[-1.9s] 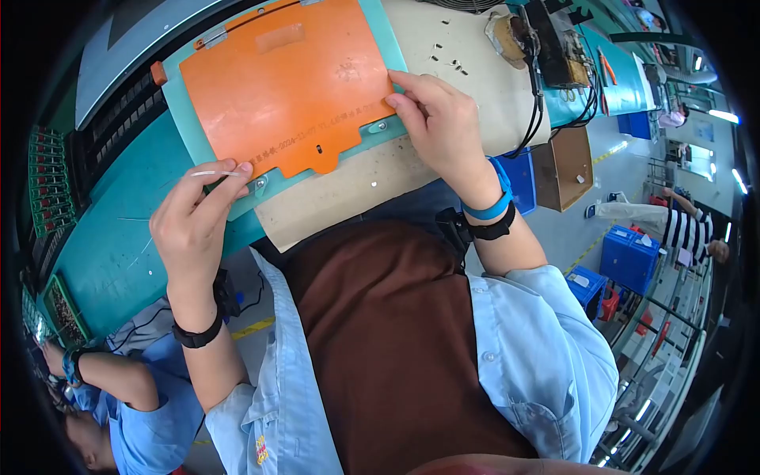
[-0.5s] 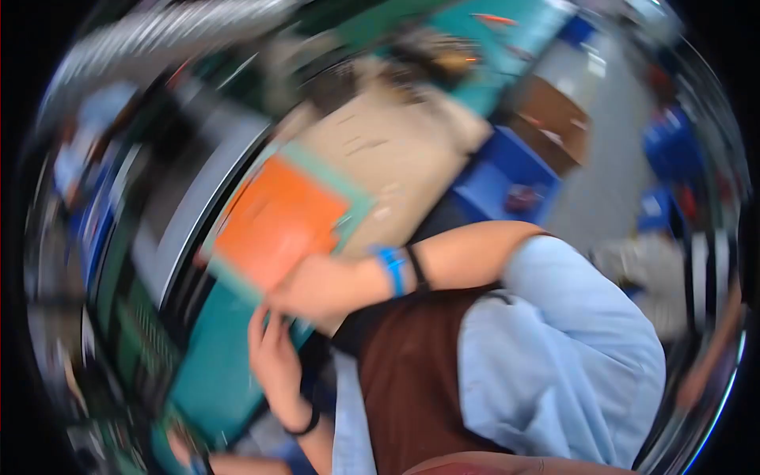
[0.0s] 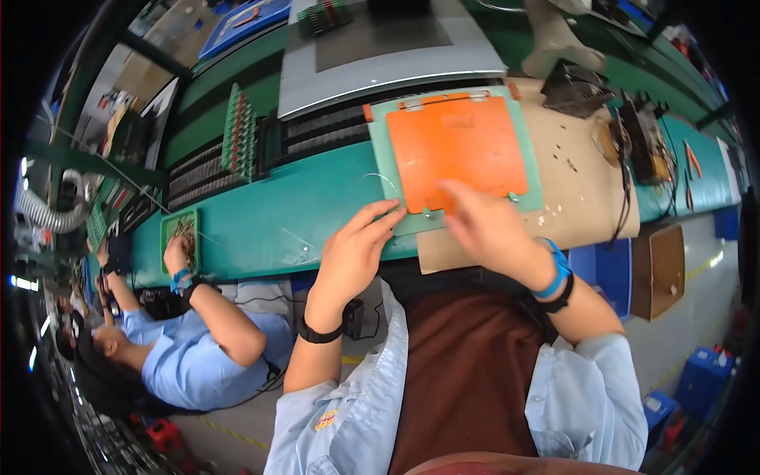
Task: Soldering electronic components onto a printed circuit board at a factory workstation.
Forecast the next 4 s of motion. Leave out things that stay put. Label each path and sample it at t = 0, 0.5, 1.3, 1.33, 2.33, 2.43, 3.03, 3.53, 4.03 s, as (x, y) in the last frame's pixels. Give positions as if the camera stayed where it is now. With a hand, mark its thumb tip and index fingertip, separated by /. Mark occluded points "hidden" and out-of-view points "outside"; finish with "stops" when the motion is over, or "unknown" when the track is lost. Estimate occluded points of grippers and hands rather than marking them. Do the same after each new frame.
green circuit board fixture with orange lid: (456, 154) (458, 157) (516, 202) (513, 203) (477, 175) (474, 173) stops
thin silver solder wire: (382, 178) (357, 131) (430, 277) (433, 278) (385, 135) (381, 133) (480, 185) (522, 275) (498, 255)
left hand: (387, 231)/(402, 207) (396, 191)/(383, 168) (485, 277)/(511, 262) (485, 281)/(510, 267) (422, 209)/(419, 186) (419, 207)/(416, 186) (450, 220)/(455, 185) (448, 247)/(451, 203) (387, 298)/(384, 257)
right hand: (457, 215)/(449, 181) (530, 176)/(531, 147) (609, 211)/(567, 172) (606, 216)/(562, 182) (539, 186)/(531, 142) (538, 183)/(531, 140) (527, 207)/(512, 166) (658, 242)/(633, 256) (633, 254)/(616, 263)

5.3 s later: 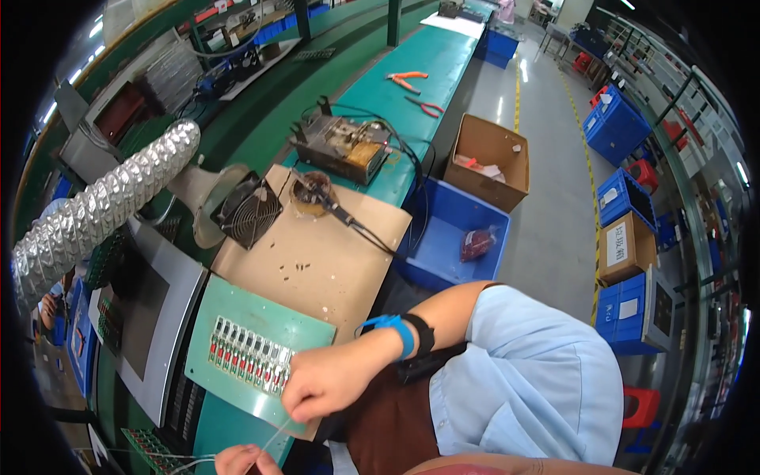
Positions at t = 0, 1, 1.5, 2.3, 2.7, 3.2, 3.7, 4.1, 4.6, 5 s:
thin silver solder wire: (264, 448) (192, 453) (179, 440) (166, 384) (168, 378) (170, 375) (172, 373) (175, 372) (176, 381) (180, 379)
black-handled soldering iron: (341, 214) (353, 195) (333, 223) (248, 346) (248, 344) (247, 344) (246, 342) (245, 342) (246, 340) (254, 346)
left hand: (259, 444)/(254, 444) (201, 428)/(196, 425) (189, 417)/(183, 413) (176, 376)/(172, 369) (178, 372)/(171, 364) (179, 371)/(174, 364) (180, 369)/(176, 362) (184, 368)/(179, 361) (181, 377)/(176, 370) (187, 375)/(184, 369)
right hand: (299, 415)/(306, 414) (391, 199)/(370, 182) (383, 230)/(355, 203) (271, 374)/(249, 339) (270, 372)/(249, 339) (271, 366)/(250, 338) (272, 362)/(249, 335) (270, 364)/(248, 335) (271, 366)/(253, 335) (279, 371)/(259, 337)

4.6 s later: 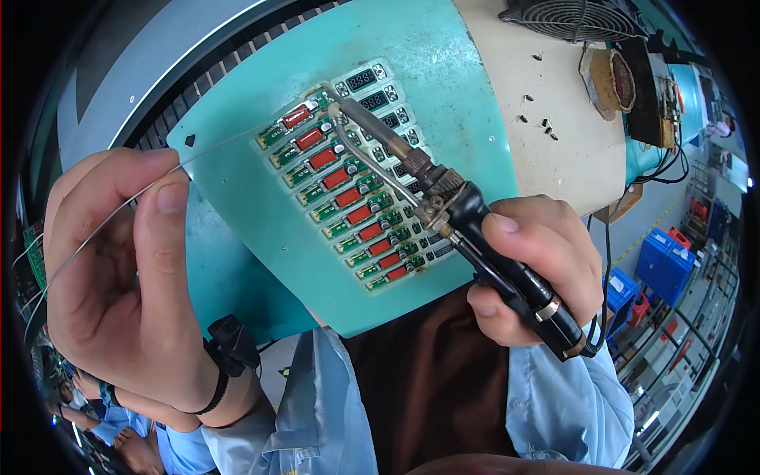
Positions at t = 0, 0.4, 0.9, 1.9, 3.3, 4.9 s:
thin silver solder wire: (133, 199) (150, 194) (151, 198) (155, 208) (177, 197) (200, 212)
black-handled soldering iron: (463, 221) (456, 232) (448, 229) (473, 242) (455, 249) (458, 261)
left hand: (153, 185)/(148, 159) (174, 183)/(173, 161) unknown
right hand: (460, 298)/(481, 217) (453, 303)/(475, 220) (444, 306)/(466, 215) (458, 317)/(487, 236) (450, 312)/(468, 237) (460, 322)/(479, 252)

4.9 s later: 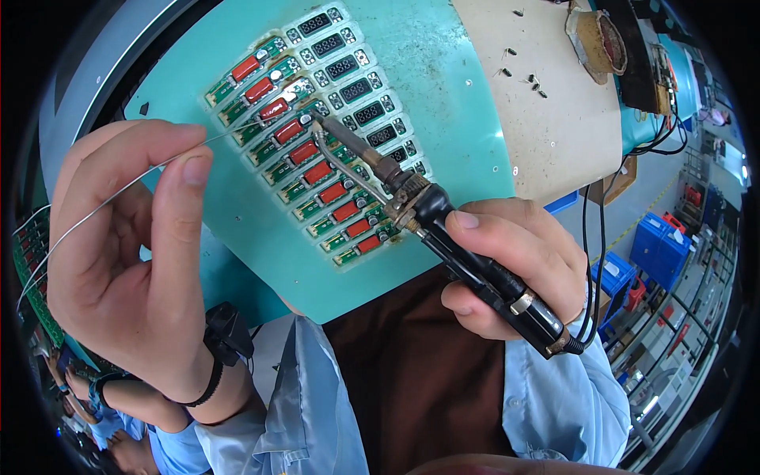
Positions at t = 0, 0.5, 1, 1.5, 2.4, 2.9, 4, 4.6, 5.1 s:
thin silver solder wire: (148, 172) (134, 212) (165, 196) (179, 178) (190, 201) (198, 200) (201, 224) (213, 218) (211, 215)
black-handled soldering iron: (439, 223) (472, 237) (456, 248) (450, 243) (471, 258) (457, 256) (471, 274) (466, 273) (464, 274)
left hand: (186, 154)/(184, 129) (155, 198)/(152, 172) (191, 186)/(188, 162) (206, 173)/(203, 149) (216, 194)/(212, 170) (227, 193)/(224, 166) (233, 210)/(232, 185) (244, 206)/(245, 184) (242, 205)/(241, 179)
right hand: (446, 298)/(465, 210) (459, 302)/(488, 234) (453, 313)/(476, 233) (450, 311)/(469, 231) (464, 314)/(485, 257) (456, 325)/(477, 244) (469, 336)/(492, 264) (457, 334)/(483, 260) (458, 338)/(480, 264)

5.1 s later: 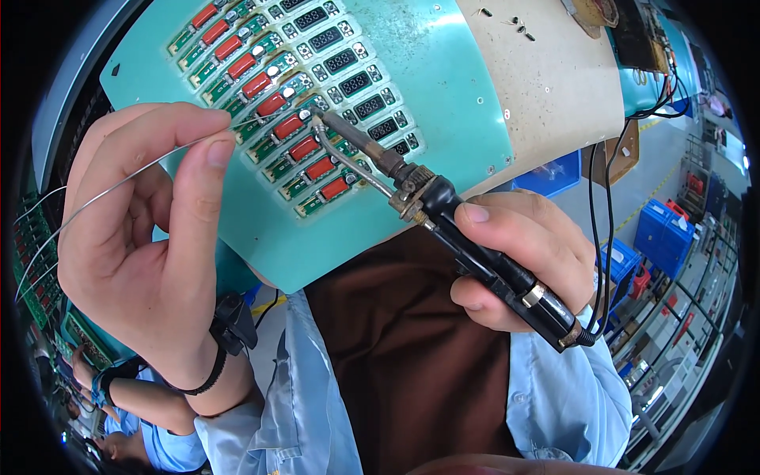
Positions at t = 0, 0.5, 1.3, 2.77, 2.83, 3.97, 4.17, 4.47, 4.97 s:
thin silver solder wire: (158, 160) (145, 189) (169, 177) (186, 196) (182, 199) (182, 188) (179, 192) (176, 200) (185, 216)
black-handled soldering iron: (446, 218) (472, 230) (460, 238) (467, 259) (464, 262) (463, 259) (460, 261) (466, 263) (476, 279)
left hand: (191, 150)/(189, 122) (184, 168)/(182, 142) (212, 160)/(213, 137) (240, 179)/(239, 156) (241, 180)/(239, 157) (250, 168)/(249, 146) unknown
right hand: (444, 304)/(466, 204) (466, 322)/(502, 215) (457, 306)/(480, 217) (464, 315)/(489, 237) (461, 318)/(487, 238) (458, 323)/(481, 239) (455, 324)/(482, 242) (462, 326)/(489, 241) (467, 322)/(492, 263)

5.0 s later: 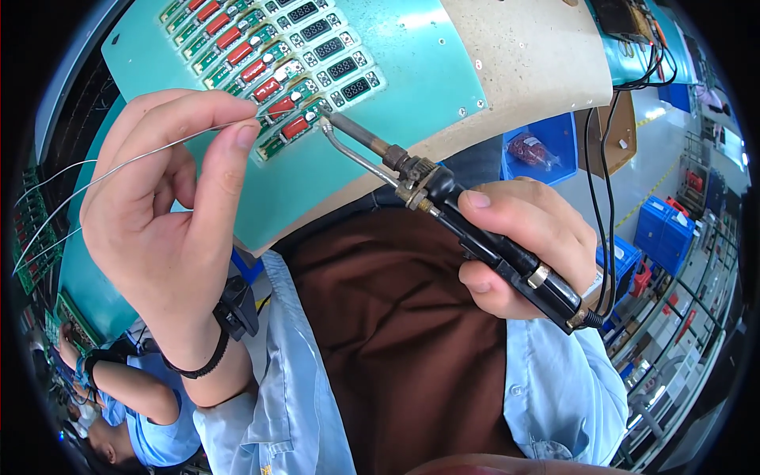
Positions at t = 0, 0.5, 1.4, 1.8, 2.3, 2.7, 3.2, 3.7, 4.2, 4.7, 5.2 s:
green circuit board fixture with orange lid: (281, 52) (281, 52) (281, 52) (281, 52) (281, 52) (281, 52) (281, 52) (281, 52) (292, 31) outside (371, 191)
thin silver solder wire: (158, 150) (163, 150) (148, 156) (70, 163) (108, 160) (149, 160) (218, 164) (63, 273) (117, 77) (113, 357) (143, 355)
black-handled soldering iron: (449, 205) (468, 190) (498, 166) (590, 86) (623, 66) (595, 17) (613, 3) (613, 3) (613, 3) hidden hidden
left hand: (226, 131)/(227, 106) (238, 131)/(237, 108) (209, 133)/(207, 109) (182, 137)/(178, 130) (151, 143)/(152, 143) (180, 163)/(169, 147) (212, 192)/(209, 190) (126, 229)/(138, 147) (244, 122)/(214, 94) unknown

